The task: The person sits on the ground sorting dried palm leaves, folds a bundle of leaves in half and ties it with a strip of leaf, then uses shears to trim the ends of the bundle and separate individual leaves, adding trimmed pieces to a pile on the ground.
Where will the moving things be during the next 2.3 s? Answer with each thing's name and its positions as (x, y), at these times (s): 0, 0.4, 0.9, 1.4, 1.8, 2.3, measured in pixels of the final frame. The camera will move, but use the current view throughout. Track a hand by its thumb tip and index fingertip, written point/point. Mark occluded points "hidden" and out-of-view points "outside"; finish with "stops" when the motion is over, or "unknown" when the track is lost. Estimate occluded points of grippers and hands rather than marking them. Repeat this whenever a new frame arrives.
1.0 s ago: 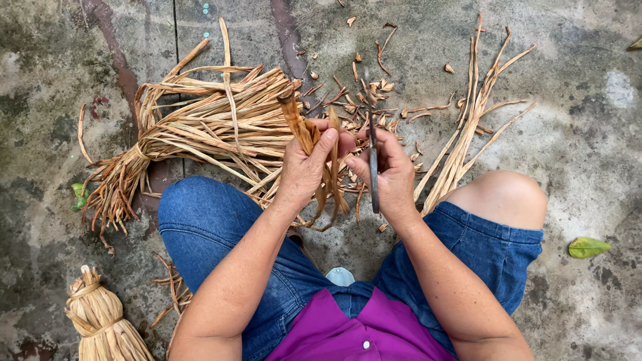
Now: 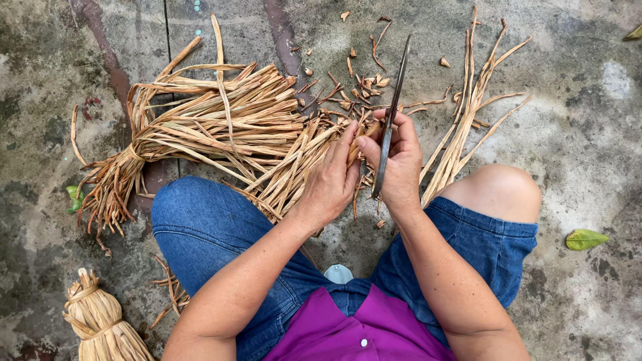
large metal shears: (389, 120) (400, 111) (377, 137) (355, 147) (351, 143) (354, 129)
small folded bunch of brown dried leaves: (349, 160) (336, 170) (327, 161) (322, 161) (320, 162) (327, 155)
left hand: (360, 162)/(351, 119) (351, 146)/(359, 138) (340, 139)/(337, 120) (334, 136)/(327, 113) (331, 134)/(326, 114) (331, 128)/(329, 109)
right hand: (360, 140)/(377, 116) (371, 137)/(379, 110) (349, 153)/(369, 114) (333, 170)/(358, 124) (335, 164)/(349, 136) (327, 166)/(341, 132)

